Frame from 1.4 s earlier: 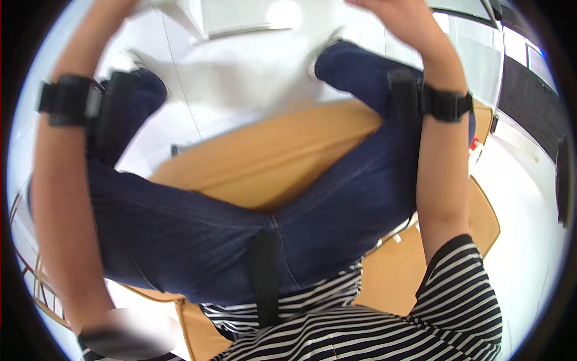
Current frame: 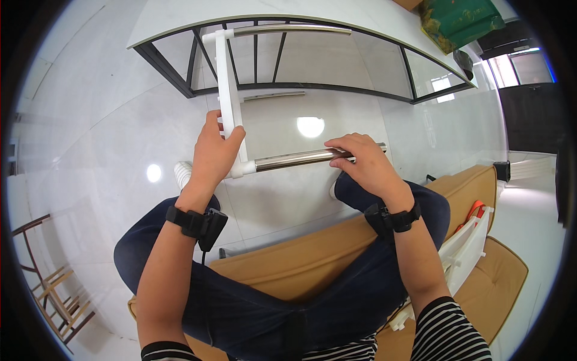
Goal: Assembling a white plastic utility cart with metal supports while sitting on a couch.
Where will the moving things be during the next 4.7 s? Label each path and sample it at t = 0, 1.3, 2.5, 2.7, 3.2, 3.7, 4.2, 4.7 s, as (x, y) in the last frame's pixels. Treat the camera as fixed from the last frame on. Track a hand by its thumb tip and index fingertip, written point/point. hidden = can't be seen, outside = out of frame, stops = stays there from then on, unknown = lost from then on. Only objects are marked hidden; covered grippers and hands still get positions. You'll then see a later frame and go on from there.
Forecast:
white tray with four metal posts: (236, 104) (234, 106) (235, 104) (236, 102) (235, 106) (236, 103) (249, 125) (252, 113)
left hand: (240, 130)/(224, 117) (236, 129)/(225, 120) (243, 128)/(227, 119) (242, 143)/(225, 111) (235, 148)/(225, 114) (236, 145)/(229, 114) (173, 148)/(186, 124) (147, 131)/(145, 124)
right hand: (335, 164)/(330, 148) (326, 160)/(321, 145) (338, 158)/(341, 147) (334, 160)/(345, 159) (336, 162)/(340, 163) (340, 164)/(345, 158) (443, 115)/(444, 114) (458, 119)/(440, 118)

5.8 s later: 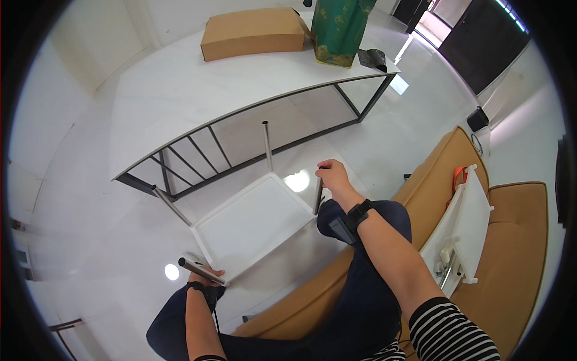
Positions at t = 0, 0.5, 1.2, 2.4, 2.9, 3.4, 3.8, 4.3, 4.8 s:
white tray with four metal posts: (252, 226) (245, 216) (256, 227) stops
white plastic shelf tray: (472, 224) (472, 224) (472, 224) (476, 222) (492, 207) (492, 127) (329, 177) (256, 213) (239, 206)
left hand: (223, 270)/(220, 274) (223, 261)/(223, 262) (211, 263)/(212, 260) (215, 268)/(213, 270) (215, 265)/(214, 266) (204, 262)/(207, 260) (197, 268)/(189, 251) (201, 277)/(198, 269) (191, 270)/(194, 267)
right hand: (317, 171)/(319, 167) (323, 197)/(324, 192) (342, 209)/(340, 204) (462, 255)/(471, 242) (504, 229)/(507, 221) (523, 199)/(527, 187) (444, 182)/(440, 160) (341, 189)/(330, 174) (326, 191)/(321, 183)

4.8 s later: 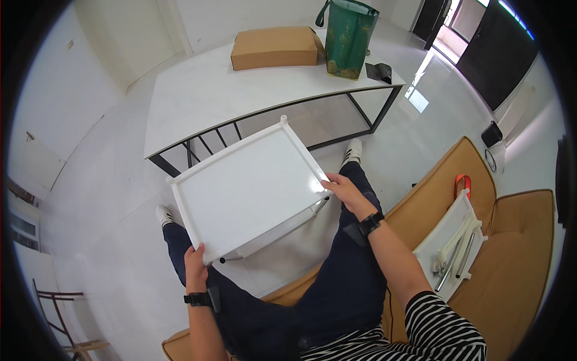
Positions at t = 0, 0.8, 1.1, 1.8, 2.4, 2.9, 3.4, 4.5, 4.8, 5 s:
white plastic shelf tray: (250, 190) (248, 180) (243, 173) (240, 174) (240, 180) (242, 180) (244, 177) (250, 200) stops
left hand: (201, 243)/(204, 242) (158, 217)/(173, 220) (165, 209)/(170, 212) (168, 202)/(172, 208) (170, 208)/(175, 214) (174, 211)/(178, 215) (173, 208)/(177, 213) (222, 257)/(207, 248) stops
right hand: (324, 182)/(322, 177) (310, 154)/(306, 146) (308, 137)/(304, 131) (311, 136)/(309, 133) (309, 142)/(307, 142) (311, 139)/(310, 140) (309, 137)/(307, 139) (324, 199)/(323, 190) (321, 193)/(324, 191) (320, 191)/(325, 193)

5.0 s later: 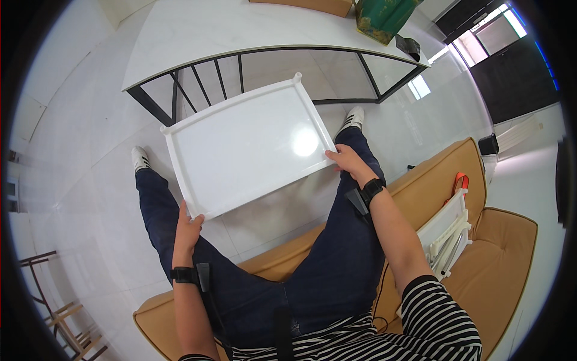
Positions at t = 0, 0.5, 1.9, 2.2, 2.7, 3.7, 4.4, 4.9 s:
white plastic shelf tray: (247, 148) (248, 147) (248, 153) (246, 153) (244, 153) (250, 158) (249, 164) (245, 159)
left hand: (202, 216)/(186, 200) (202, 212)/(186, 200) (187, 197)/(184, 199) (185, 196)/(183, 198) (176, 182)/(164, 188) (192, 202)/(191, 211) (196, 204)/(198, 209) (161, 141)/(154, 147)
right hand: (326, 152)/(329, 155) (326, 152)/(328, 153) (319, 147)/(335, 142) (323, 142)/(339, 150) (324, 141)/(328, 158) (334, 145)/(346, 149) (330, 153)/(331, 167) (300, 87)/(316, 89)

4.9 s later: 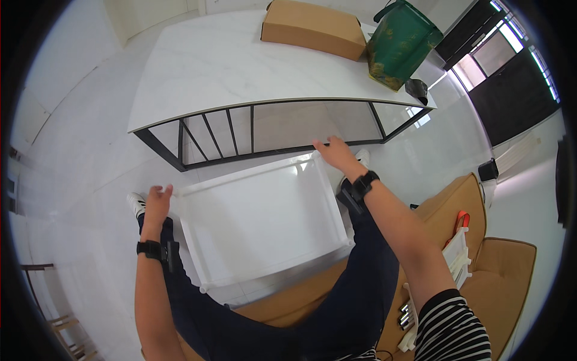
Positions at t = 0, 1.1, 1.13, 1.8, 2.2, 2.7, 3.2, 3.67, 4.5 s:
white plastic shelf tray: (261, 221) (275, 211) stops
metal support tube: hidden hidden hidden (450, 287) (472, 284) (215, 287) (169, 282) (167, 275) (184, 285)
left hand: (171, 188)/(164, 191) (170, 199)/(169, 200) (177, 209)/(177, 209) (198, 239)/(199, 238) (205, 240)/(201, 233) (200, 255)/(204, 240) (166, 261)/(168, 277) (157, 257)/(161, 273) (185, 269)/(187, 284)
right hand: (314, 141)/(329, 141) (354, 172)/(355, 171) (373, 181)/(371, 181) (438, 300)/(441, 303) (462, 291)/(457, 291) (260, 305)/(261, 285) (273, 284)/(274, 275) (271, 286)/(271, 277) (266, 288)/(267, 279)

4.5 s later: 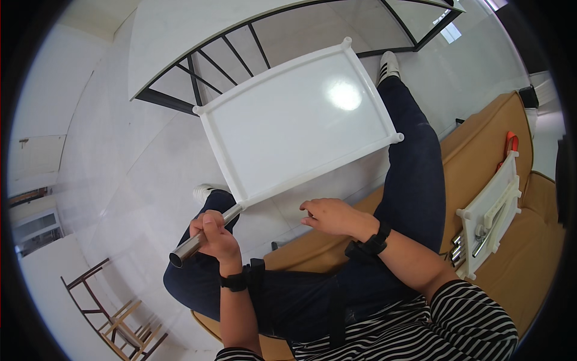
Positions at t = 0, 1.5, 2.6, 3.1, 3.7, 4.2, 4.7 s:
metal support tube: (207, 233) (204, 214) (208, 227) stops
metal support tube: hidden hidden (479, 141) (442, 125) (424, 136) (441, 137) (431, 137)
left hand: (205, 214)/(210, 231) (195, 198)/(203, 213) (195, 211)/(203, 216) (195, 212)/(202, 218) (191, 214)/(200, 228) (188, 223)/(198, 234) (190, 222)/(198, 230)
right hand: (304, 221)/(306, 209) (497, 194)/(498, 191) (481, 148)/(472, 134) (435, 129)/(433, 124) (423, 118)/(424, 134) (449, 118)/(450, 131) (434, 119)/(438, 132)

